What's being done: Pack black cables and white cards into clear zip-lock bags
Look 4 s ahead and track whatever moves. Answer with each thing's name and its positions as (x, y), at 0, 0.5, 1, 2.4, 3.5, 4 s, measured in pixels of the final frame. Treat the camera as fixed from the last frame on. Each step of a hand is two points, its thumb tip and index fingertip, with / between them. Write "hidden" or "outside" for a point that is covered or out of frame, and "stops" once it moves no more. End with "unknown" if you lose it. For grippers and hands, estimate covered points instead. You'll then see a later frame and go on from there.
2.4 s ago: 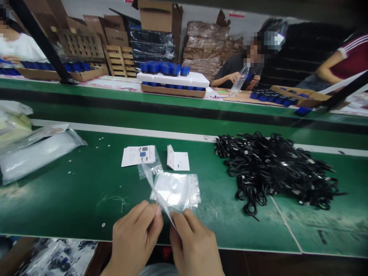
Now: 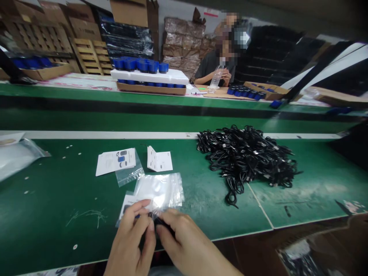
clear zip-lock bag: (135, 211) (139, 218) (149, 229) (162, 243) (156, 236) (157, 250)
white printed card: (129, 207) (130, 211) (144, 230) (164, 247) (157, 247) (158, 259)
coiled black cable: (158, 221) (156, 222) (150, 232) (161, 244) (158, 236) (158, 253)
left hand: (148, 223)/(154, 224) (147, 232)/(153, 241) (158, 240)/(155, 225) (147, 229)/(141, 249) (155, 220)/(159, 218) (153, 225)/(155, 239)
right hand: (164, 230)/(152, 233) (166, 237)/(147, 232) (158, 233)/(161, 237) (168, 218)/(173, 232) (164, 213)/(160, 225) (161, 225)/(164, 240)

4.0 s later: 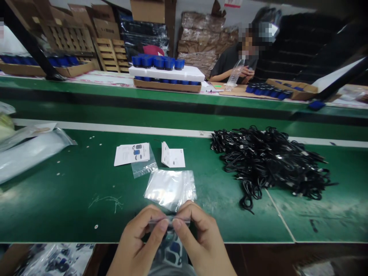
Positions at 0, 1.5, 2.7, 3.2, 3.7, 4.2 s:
clear zip-lock bag: (145, 165) (145, 165) (169, 203) (162, 211) (160, 200) (146, 201)
right hand: (175, 218)/(178, 233) (179, 194)/(168, 191) (172, 203)/(169, 214) (163, 210)/(167, 226) (170, 213)/(159, 204) (170, 209)/(164, 221)

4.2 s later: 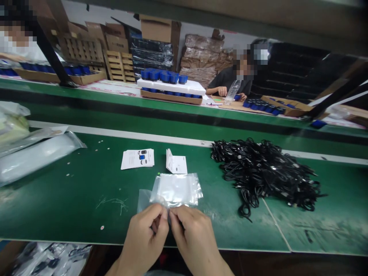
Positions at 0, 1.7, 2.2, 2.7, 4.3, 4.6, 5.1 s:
clear zip-lock bag: (152, 203) (148, 195) (144, 182) (140, 177) (159, 199) (156, 192) (154, 194)
white printed card: hidden (172, 160) (172, 205) (156, 221) (158, 197) (156, 190) (154, 192)
coiled black cable: (244, 206) (244, 206) (244, 206) (244, 206) (244, 206) (245, 206) (180, 203)
left hand: (167, 212)/(162, 229) (156, 203)/(150, 221) (143, 184)/(149, 194) (138, 186)/(142, 193) (171, 214)/(171, 216) (174, 202)/(172, 212) (171, 200)/(172, 210)
right hand: (176, 211)/(169, 223) (168, 152)/(168, 152) (178, 191)/(179, 204) (149, 227)/(157, 209) (179, 217)/(174, 211) (259, 205)/(242, 195) (189, 204)/(189, 221)

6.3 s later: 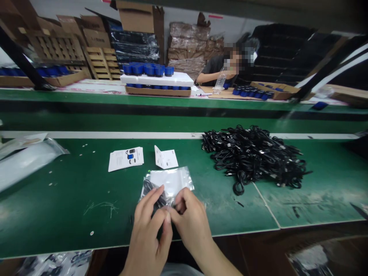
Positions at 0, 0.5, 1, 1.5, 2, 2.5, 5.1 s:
clear zip-lock bag: (155, 197) (153, 228) (164, 222) (161, 221) (162, 219) (170, 217) hidden
white printed card: (154, 195) (152, 232) (164, 226) (160, 225) (161, 223) (170, 225) hidden
coiled black cable: (155, 196) (153, 223) (163, 224) (160, 224) (161, 222) (170, 218) hidden
left hand: (166, 219)/(172, 219) (165, 216)/(162, 215) (152, 205)/(155, 209) (150, 204)/(151, 209) (152, 203)/(154, 210) (168, 208)/(169, 211) (133, 256)/(141, 234)
right hand: (171, 208)/(172, 203) (165, 212)/(163, 205) (177, 204)/(174, 214) (179, 200)/(176, 207) (177, 202)/(178, 211) (176, 201)/(174, 206) (170, 203)/(161, 204)

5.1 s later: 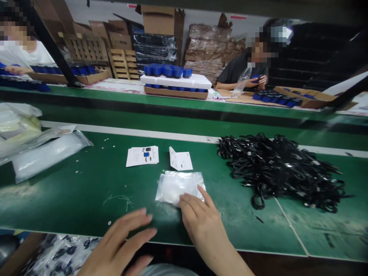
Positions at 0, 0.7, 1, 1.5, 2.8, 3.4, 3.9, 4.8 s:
clear zip-lock bag: (179, 192) (183, 218) (166, 208) (166, 203) (152, 200) (151, 198) (152, 184) (145, 187)
white printed card: hidden hidden hidden hidden (174, 158) (183, 159) (166, 226) (171, 215)
left hand: (146, 252)/(156, 232) (163, 232)/(178, 225) (171, 229)/(176, 221) (170, 217)/(171, 231) (164, 207)/(157, 225) (163, 199)/(164, 215) (152, 193)/(156, 197) (157, 202)/(161, 208)
right hand: (185, 206)/(176, 205) (187, 218)/(204, 213) (175, 227)/(190, 218) (177, 225)/(174, 210) (167, 147)/(179, 143) (185, 154)/(184, 160) (171, 213)/(167, 222) (183, 226)/(174, 222)

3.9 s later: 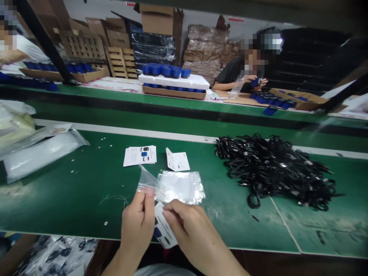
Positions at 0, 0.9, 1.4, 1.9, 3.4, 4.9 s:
clear zip-lock bag: (149, 184) (142, 186) (150, 196) (148, 195) (163, 191) (164, 195)
white printed card: (164, 226) (169, 214) (172, 212) (171, 209) (180, 212) (164, 192)
left hand: (150, 193)/(153, 197) (154, 201)/(159, 208) (162, 206)/(162, 222) (160, 208)/(165, 213) (171, 208)/(173, 214) (176, 207)/(175, 209)
right hand: (169, 212)/(164, 221) (181, 225)/(171, 222) (180, 222)/(171, 209) (177, 212)/(172, 219) (184, 228)/(184, 183) (274, 195)/(259, 184)

